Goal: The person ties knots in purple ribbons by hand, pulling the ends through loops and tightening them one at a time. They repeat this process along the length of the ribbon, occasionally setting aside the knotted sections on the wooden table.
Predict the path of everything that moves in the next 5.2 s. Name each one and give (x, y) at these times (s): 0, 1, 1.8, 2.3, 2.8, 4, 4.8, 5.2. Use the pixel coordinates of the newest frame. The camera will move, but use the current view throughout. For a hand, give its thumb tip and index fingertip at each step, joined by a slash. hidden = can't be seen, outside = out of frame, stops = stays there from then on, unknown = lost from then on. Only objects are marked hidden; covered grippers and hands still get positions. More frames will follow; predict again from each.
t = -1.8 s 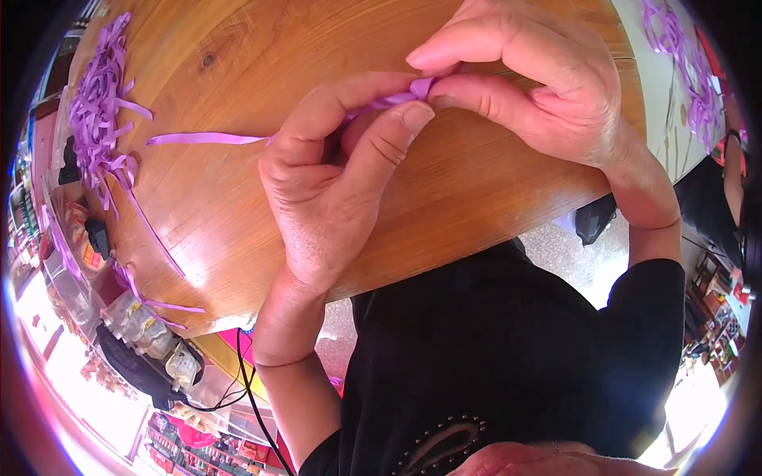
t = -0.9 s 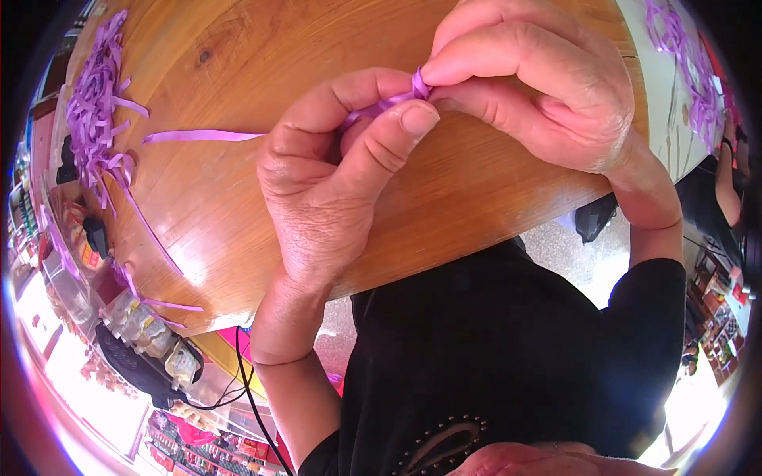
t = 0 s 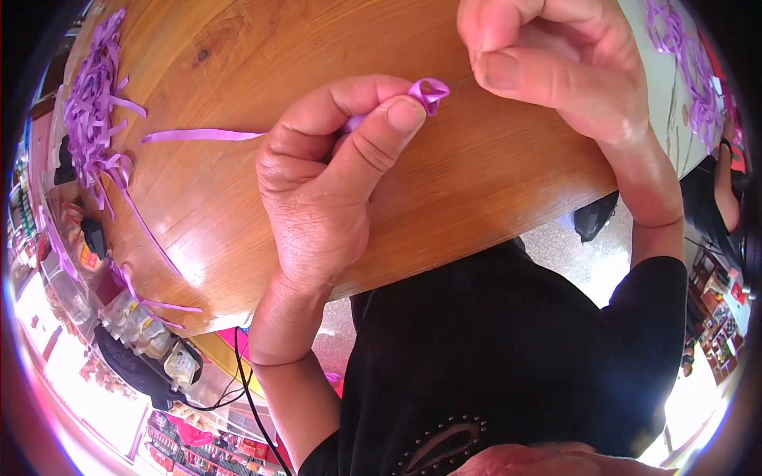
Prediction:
purple ribbon: (423, 93) (409, 76) (430, 86) (389, 75) (417, 108) (425, 79) (397, 58) (412, 69)
left hand: (400, 106)/(401, 78) (384, 99)/(387, 84) (389, 94)/(387, 86) (343, 85)/(340, 76) (405, 90)/(398, 63) (397, 76)/(397, 52) (406, 88)/(402, 62) (404, 91)/(416, 61)
right hand: (503, 95)/(504, 60) (498, 87)/(460, 17) (492, 89)/outside (471, 98)/(469, 103) (443, 91)/(412, 81) (464, 106)/(428, 72) (465, 76)/(437, 37) (459, 89)/(431, 59)

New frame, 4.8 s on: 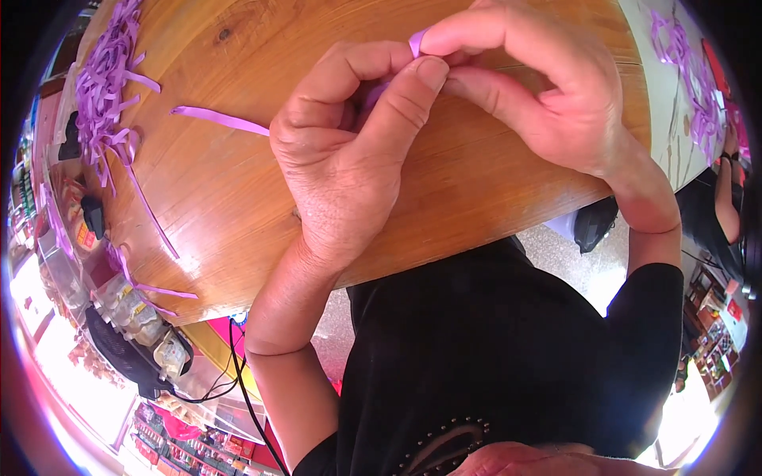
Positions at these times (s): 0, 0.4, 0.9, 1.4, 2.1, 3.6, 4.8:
purple ribbon: (417, 45) (432, 54) (442, 91) (429, 70) (465, 76) (443, 67) (449, 88)
left hand: (423, 75)/(421, 51) (423, 73)/(435, 47) (436, 85)/(435, 55) (438, 76)/(426, 60) (448, 98)/(457, 72) (432, 86)/(445, 59) (427, 109)/(426, 91)
right hand: (480, 65)/(456, 26) (474, 76)/(450, 46) (480, 78)/(457, 46) (489, 97)/(486, 41) (481, 79)/(472, 80) (491, 93)/(485, 63) (492, 94)/(473, 46)

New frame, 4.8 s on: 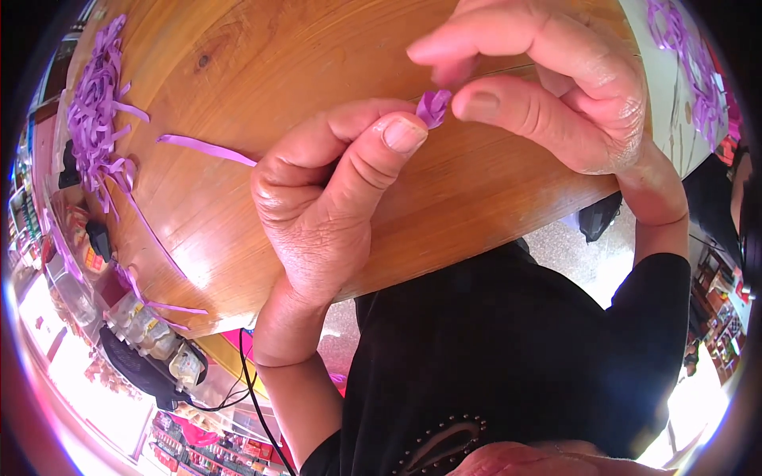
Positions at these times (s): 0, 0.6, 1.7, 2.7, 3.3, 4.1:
purple ribbon: (431, 108) (236, 153) (418, 111) (374, 81) (344, 14) (177, 190)
left hand: (409, 134)/(408, 113) (414, 122)/(419, 111) (387, 119)/(384, 111) (340, 98)/(333, 93) (260, 142)/(251, 126) (299, 182)/(303, 152)
right hand: (476, 115)/(453, 64) (477, 120)/(441, 78) (478, 111)/(457, 80) (483, 82)/(465, 24) unknown

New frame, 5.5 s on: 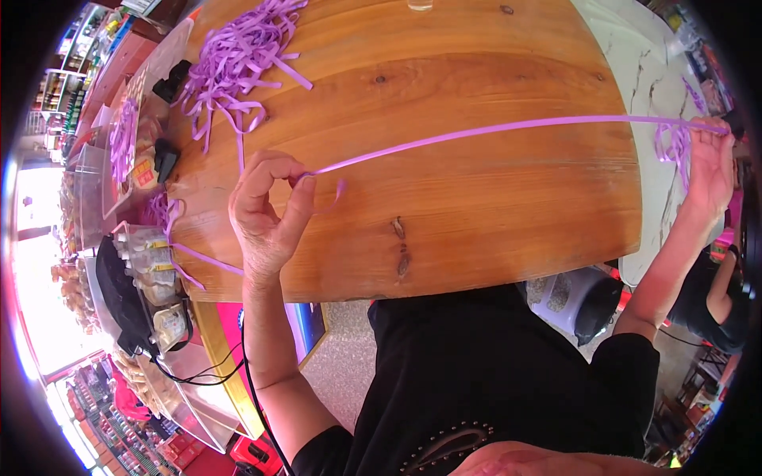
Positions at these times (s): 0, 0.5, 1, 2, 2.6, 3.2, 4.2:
purple ribbon: (494, 129) (492, 135) (442, 127) (463, 153) (469, 162) (464, 172) (475, 176)
left hand: (307, 180)/(302, 176) (276, 191)/(274, 191) (217, 173)/(231, 160) (435, 170)/(446, 160) (448, 172)/(453, 163) (457, 180)/(461, 172) (467, 184)/(471, 178)
right hand: (726, 138)/(723, 127) (721, 145)/(719, 135) (694, 114)/(686, 92) (485, 159)/(475, 134) (487, 162)/(477, 144) (479, 171)/(467, 160) (486, 184)/(475, 163)

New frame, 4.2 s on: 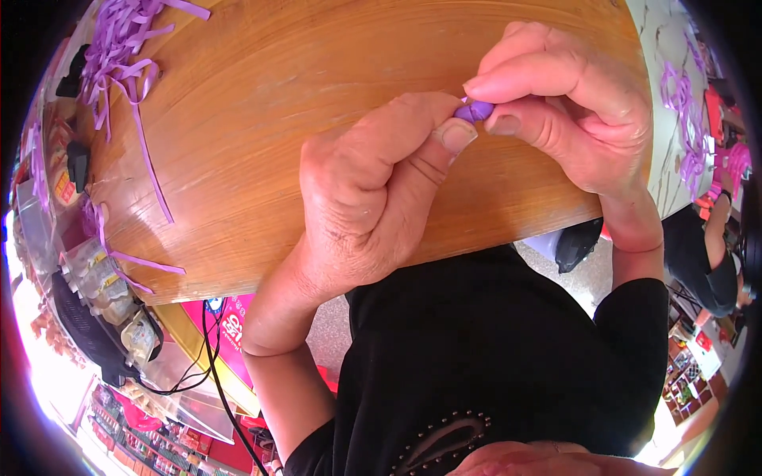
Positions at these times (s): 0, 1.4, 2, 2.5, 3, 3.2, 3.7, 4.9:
purple ribbon: (474, 112) (479, 129) (484, 144) (490, 160) (480, 93) (484, 97) (466, 107) (472, 120)
left hand: (459, 125)/(466, 114) (465, 144)/(463, 124) (475, 168)/(469, 147) (470, 180)/(478, 163) (450, 109)/(461, 135) (451, 119)/(468, 126) (443, 115)/(454, 100) (459, 137)/(462, 118)
right hand: (493, 127)/(479, 93) (496, 140)/(491, 113) (495, 167)/(491, 127) (499, 182)/(494, 146) (494, 155)/(469, 67) (489, 139)/(464, 49) (486, 123)/(474, 74) (493, 136)/(479, 93)

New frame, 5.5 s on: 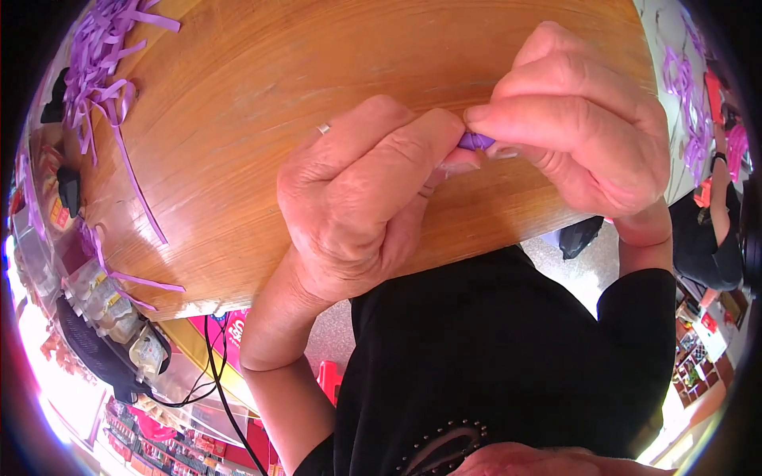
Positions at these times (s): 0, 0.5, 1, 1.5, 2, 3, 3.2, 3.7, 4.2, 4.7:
purple ribbon: (475, 142) (485, 151) (484, 125) (497, 164) (490, 155) (422, 192) (427, 200) (387, 228) (471, 251) (488, 240)
left hand: (452, 151)/(448, 122) (469, 162)/(465, 139) (468, 153)/(478, 128) (490, 185)/(481, 161) (481, 173)/(474, 151) (353, 67)/(387, 79) (365, 71)/(394, 89) (279, 131)/(322, 105) (430, 248)/(456, 225) (455, 221)/(475, 197)
right hand: (494, 159)/(485, 112) (508, 153)/(483, 119) (497, 140)/(486, 112) (483, 186)/(483, 137) (493, 202)/(504, 144) (471, 159)/(454, 93) (474, 158)/(467, 117) (422, 183)/(418, 159) (481, 180)/(455, 180) (516, 186)/(507, 143)

